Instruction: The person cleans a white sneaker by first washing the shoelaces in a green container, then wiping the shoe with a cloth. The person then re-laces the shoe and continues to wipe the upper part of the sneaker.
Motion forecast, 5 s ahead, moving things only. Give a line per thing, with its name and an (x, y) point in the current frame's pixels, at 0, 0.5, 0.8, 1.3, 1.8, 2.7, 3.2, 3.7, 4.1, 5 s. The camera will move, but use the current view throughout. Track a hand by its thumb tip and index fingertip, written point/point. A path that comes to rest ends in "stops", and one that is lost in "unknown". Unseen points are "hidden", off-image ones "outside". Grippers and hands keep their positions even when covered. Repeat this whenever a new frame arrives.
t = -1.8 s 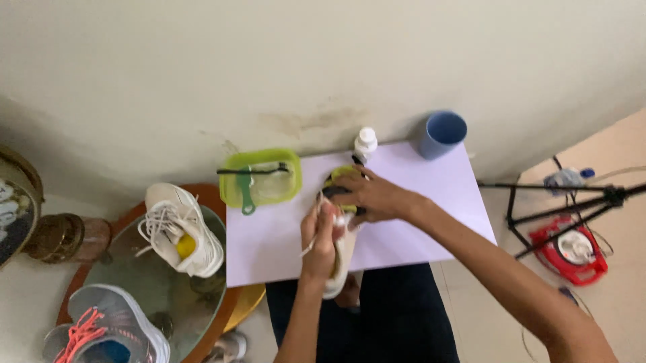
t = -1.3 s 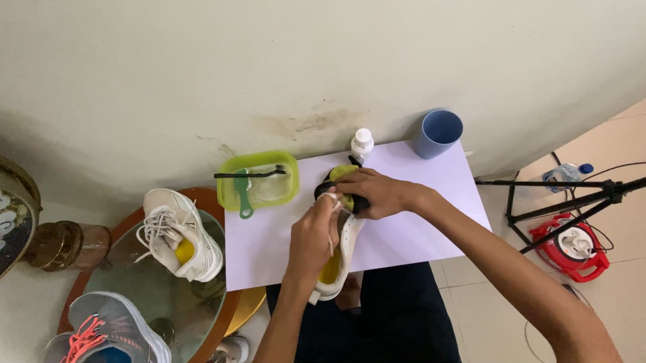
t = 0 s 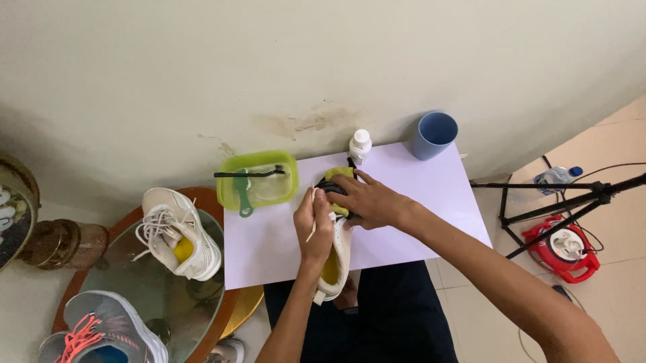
green and black cloth: (339, 188) (334, 188) (343, 188) (343, 188) (342, 189) (348, 185) (406, 185) (409, 191) stops
white shoelace: (313, 217) (305, 218) (306, 216) (306, 218) (321, 220) (305, 219) (312, 202) (314, 188) (373, 160) (367, 177)
left hand: (318, 192)/(328, 209) (307, 195)/(323, 213) (305, 193)/(317, 208) (303, 195)/(318, 211) (300, 205)/(317, 219) (296, 196)/(311, 212) (324, 176)/(329, 192) (301, 148)/(310, 152) (346, 211)/(318, 173) (329, 193)/(331, 180)
right hand: (345, 229)/(325, 199) (348, 230)/(321, 193) (356, 197)/(333, 176) (346, 189)/(332, 173) (344, 195)/(329, 178) (377, 212)/(355, 187) (392, 210)/(374, 182) (358, 179)/(348, 183) (390, 135)/(375, 134) (347, 214)/(344, 198)

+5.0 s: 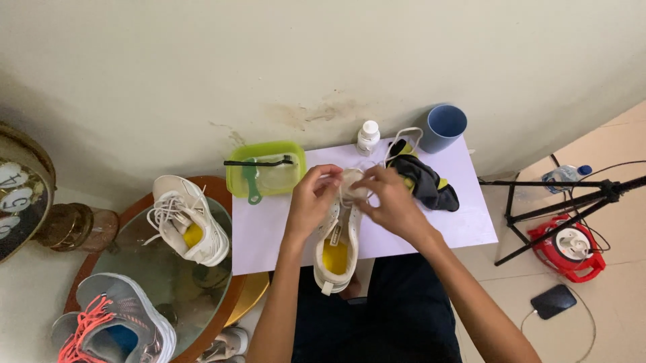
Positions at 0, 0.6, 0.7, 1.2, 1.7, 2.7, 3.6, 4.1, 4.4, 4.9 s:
white shoelace: (376, 167) (377, 165) (376, 165) (366, 170) (376, 155) (354, 166) (346, 173) (341, 186) (339, 187) (333, 197)
left hand: (338, 182)/(340, 170) (330, 189)/(332, 187) (334, 186)/(334, 184) (323, 183)/(322, 182) (328, 192)/(329, 197) (326, 198)/(328, 196) (330, 195)/(331, 191) (334, 199)/(338, 198) (346, 217)/(334, 200) (333, 208)/(330, 207)
right hand: (355, 204)/(353, 188) (346, 209)/(342, 197) (344, 205)/(344, 198) (405, 141)/(390, 144) (401, 142)/(405, 134) (341, 213)/(339, 206) (339, 213)/(340, 206) (340, 212)/(339, 205) stops

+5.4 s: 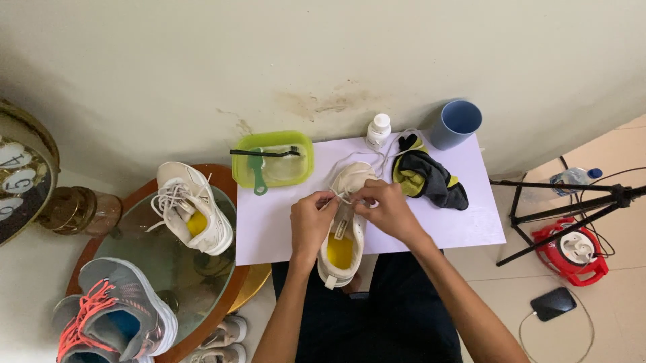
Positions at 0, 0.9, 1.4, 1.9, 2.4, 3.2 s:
white shoelace: (344, 195) (348, 195) (360, 193) (377, 210) (356, 201) (361, 180)
left hand: (337, 199)/(335, 196) (337, 203)/(328, 176) (336, 202)/(328, 180) (337, 201)/(327, 181) (336, 202)/(334, 186) (317, 183)/(324, 185)
right hand: (353, 205)/(353, 204) (358, 204)/(358, 205) (381, 172)/(374, 184) (409, 195)/(421, 205) (381, 194)/(371, 175) (407, 161)/(391, 164)

